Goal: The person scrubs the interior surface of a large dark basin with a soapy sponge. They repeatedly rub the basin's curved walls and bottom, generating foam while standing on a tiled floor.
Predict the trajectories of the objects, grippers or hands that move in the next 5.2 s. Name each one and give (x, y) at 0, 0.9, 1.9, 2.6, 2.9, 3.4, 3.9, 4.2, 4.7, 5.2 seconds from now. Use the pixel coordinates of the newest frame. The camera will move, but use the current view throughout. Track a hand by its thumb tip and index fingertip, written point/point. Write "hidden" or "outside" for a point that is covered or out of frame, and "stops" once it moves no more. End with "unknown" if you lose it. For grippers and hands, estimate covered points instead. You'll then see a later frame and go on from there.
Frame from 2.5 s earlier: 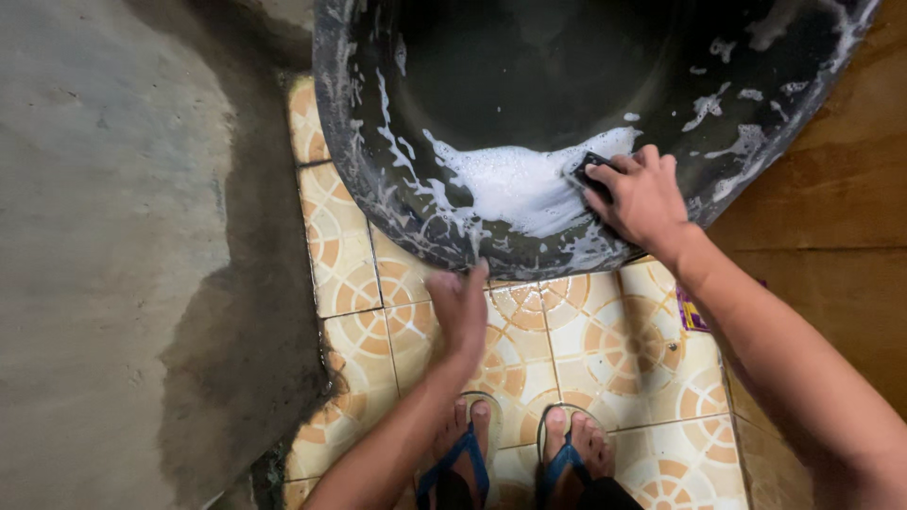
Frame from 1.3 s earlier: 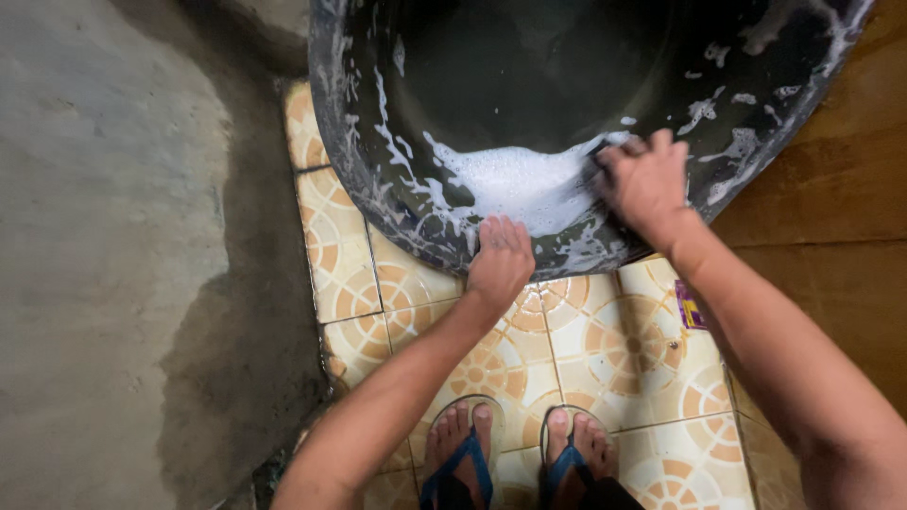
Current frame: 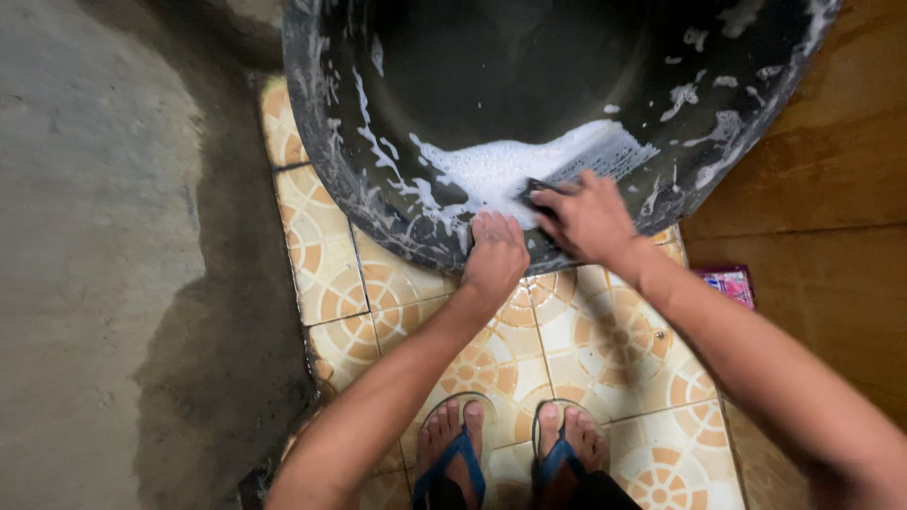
black scrubbing sponge: (544, 195) (551, 201) (605, 184) (598, 154) (529, 183) (542, 180) (545, 186) (567, 171) (548, 177) (536, 185)
left hand: (511, 244)/(507, 212) (512, 242)/(508, 211) (494, 243)/(494, 214) (526, 246)/(532, 215) (528, 244)/(526, 216) (516, 248)/(510, 216) (518, 249)/(506, 215) (522, 250)/(510, 215) stops
right hand: (544, 217)/(541, 197) (546, 219)/(549, 200) (597, 201)/(601, 180) (588, 177)/(588, 158) (531, 202)/(516, 183) (534, 201)/(526, 180) (544, 207)/(536, 184) (565, 191)/(560, 173) (544, 203)/(537, 183) (543, 212)/(534, 192)

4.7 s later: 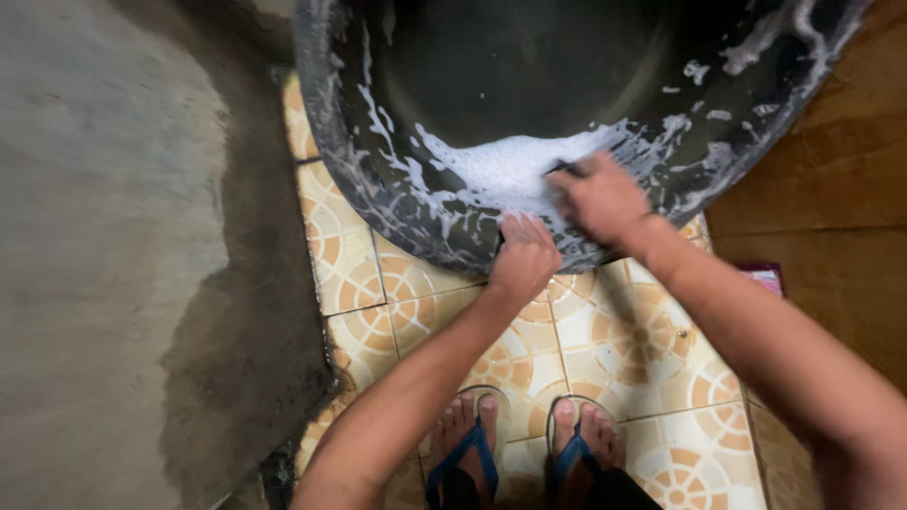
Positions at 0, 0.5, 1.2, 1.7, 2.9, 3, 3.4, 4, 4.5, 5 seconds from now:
large dark basin: (557, 103) (556, 103) (559, 106) (563, 105) (560, 108) (558, 108) (553, 109) (559, 90) (561, 79) (557, 77)
black scrubbing sponge: (565, 177) (552, 185) (612, 149) (619, 142) (579, 171) (627, 129) (585, 167) (621, 129) (614, 144) (596, 164)
right hand: (560, 203)/(554, 184) (559, 213)/(551, 193) (608, 183)/(598, 160) (619, 170)/(613, 153) (578, 190)/(569, 175) (623, 160)/(615, 145) (579, 194)/(575, 172) (616, 163)/(613, 148) (607, 174)/(602, 154) (591, 188)/(588, 165)

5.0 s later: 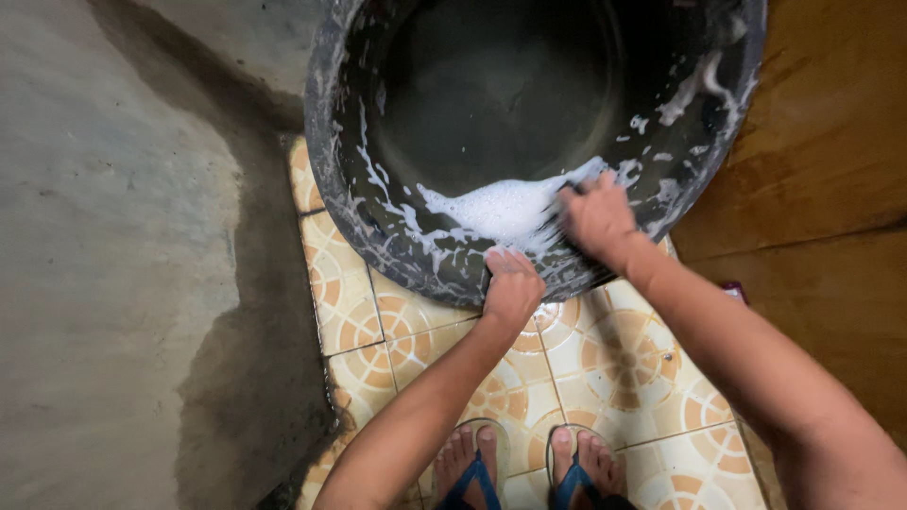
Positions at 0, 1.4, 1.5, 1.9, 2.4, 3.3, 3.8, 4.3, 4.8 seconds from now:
large dark basin: (530, 125) (514, 136) (512, 136) (511, 138) (509, 143) (513, 146) (510, 144) (510, 154) (510, 152)
black scrubbing sponge: (571, 195) (568, 223) (565, 225) (558, 235) (568, 226) (553, 213) (556, 206) (562, 201) (581, 184)
left hand: (523, 276)/(515, 250) (486, 279)/(485, 252) (481, 281)/(480, 253) (473, 306)/(485, 262) (536, 296)/(534, 248) stops
right hand: (569, 216)/(564, 197) (560, 240)/(563, 222) (558, 242)/(560, 224) (548, 246)/(554, 230) (563, 237)/(565, 222) (554, 232)/(555, 216) (555, 226)/(562, 217) (563, 225)/(562, 206) (580, 206)/(578, 190)

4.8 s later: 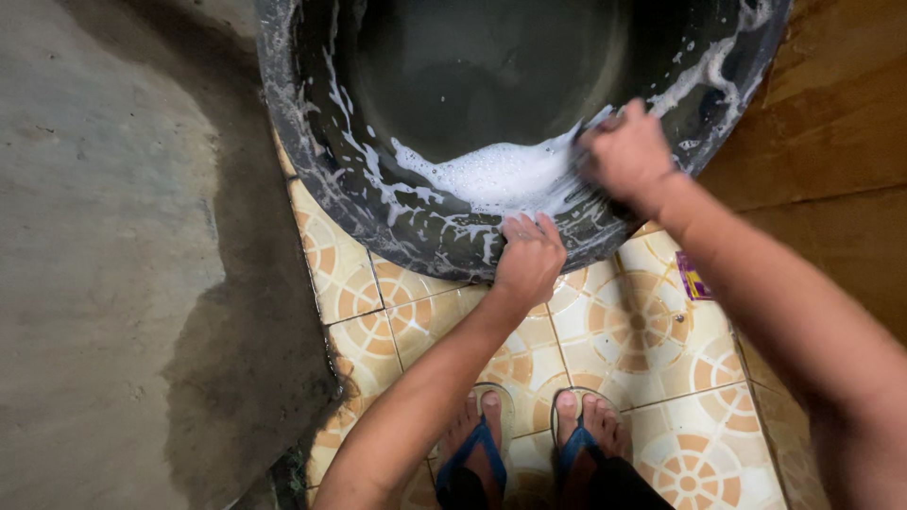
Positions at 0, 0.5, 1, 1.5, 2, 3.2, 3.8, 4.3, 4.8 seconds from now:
black scrubbing sponge: (590, 143) (600, 124) (620, 101) (620, 98) (619, 98) (566, 162) (527, 186) (539, 184) (555, 184)
right hand: (587, 168)/(586, 150) (588, 149)/(600, 133) (623, 127)/(620, 114) (627, 115)/(623, 96) (615, 124)/(618, 112) (567, 182)/(561, 169) (535, 206)/(528, 185) (535, 206)/(530, 183) (558, 203)/(551, 180)

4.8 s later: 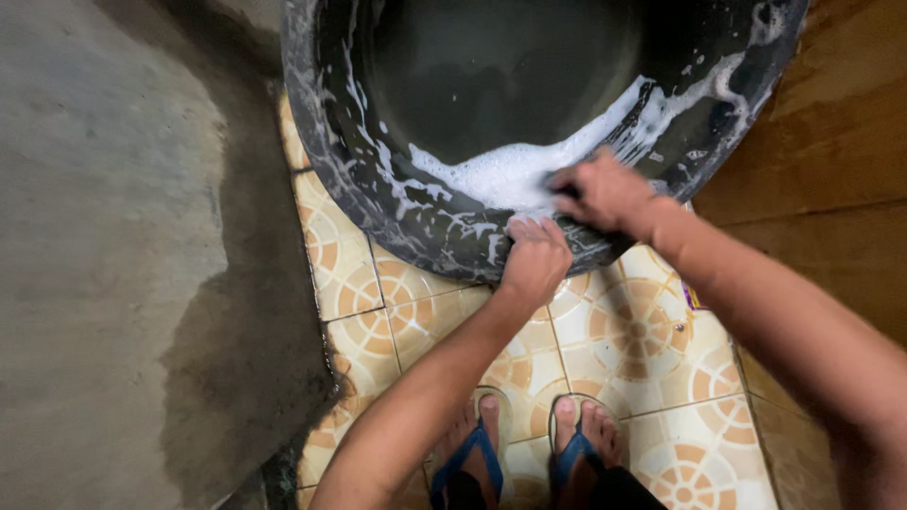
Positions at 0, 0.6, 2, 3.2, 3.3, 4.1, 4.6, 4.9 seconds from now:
black scrubbing sponge: (564, 186) (607, 131) (557, 198) (622, 174) (621, 176) (580, 215) (554, 223) (574, 205)
left hand: (548, 254)/(542, 214) (547, 260)/(545, 216) (546, 254)/(540, 218) (534, 263)/(533, 220) (527, 269)/(530, 222) (463, 272)/(477, 230) (485, 286)/(492, 226) (521, 254)/(520, 225)
right hand: (567, 204)/(561, 182) (605, 157)/(606, 140) (546, 216)/(546, 195) (615, 192)/(617, 172) (613, 194)/(614, 175) (566, 225)/(575, 206) (540, 227)/(550, 209) (562, 209)/(564, 192)

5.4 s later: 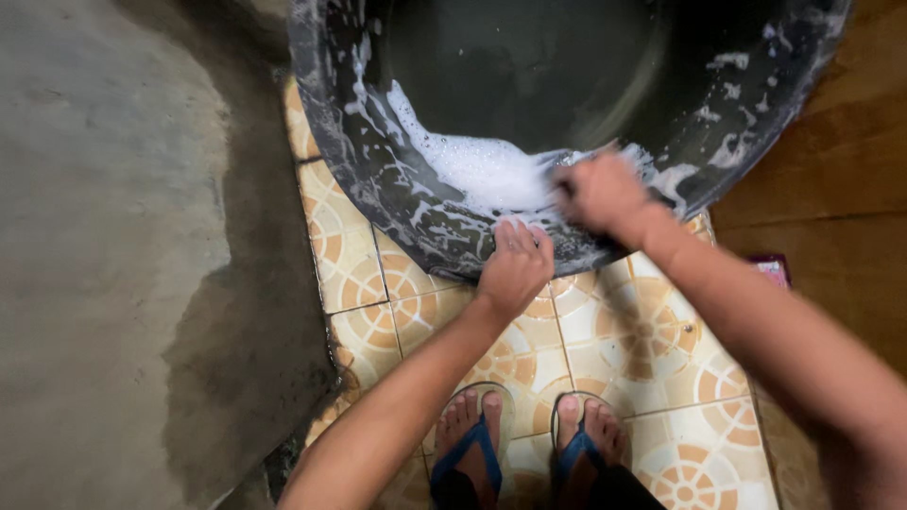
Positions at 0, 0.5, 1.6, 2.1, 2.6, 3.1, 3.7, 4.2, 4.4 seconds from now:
black scrubbing sponge: (563, 181) (615, 138) (617, 131) (609, 134) (610, 147) (609, 138) (533, 189) (535, 192) (619, 135)
right hand: (564, 198)/(565, 183) (607, 166)/(611, 148) (623, 161)/(599, 143) (619, 149)/(596, 139) (631, 173)/(601, 151) (612, 161)/(605, 148) (535, 210)/(536, 193) (533, 214)/(535, 193) (599, 161)/(604, 149)

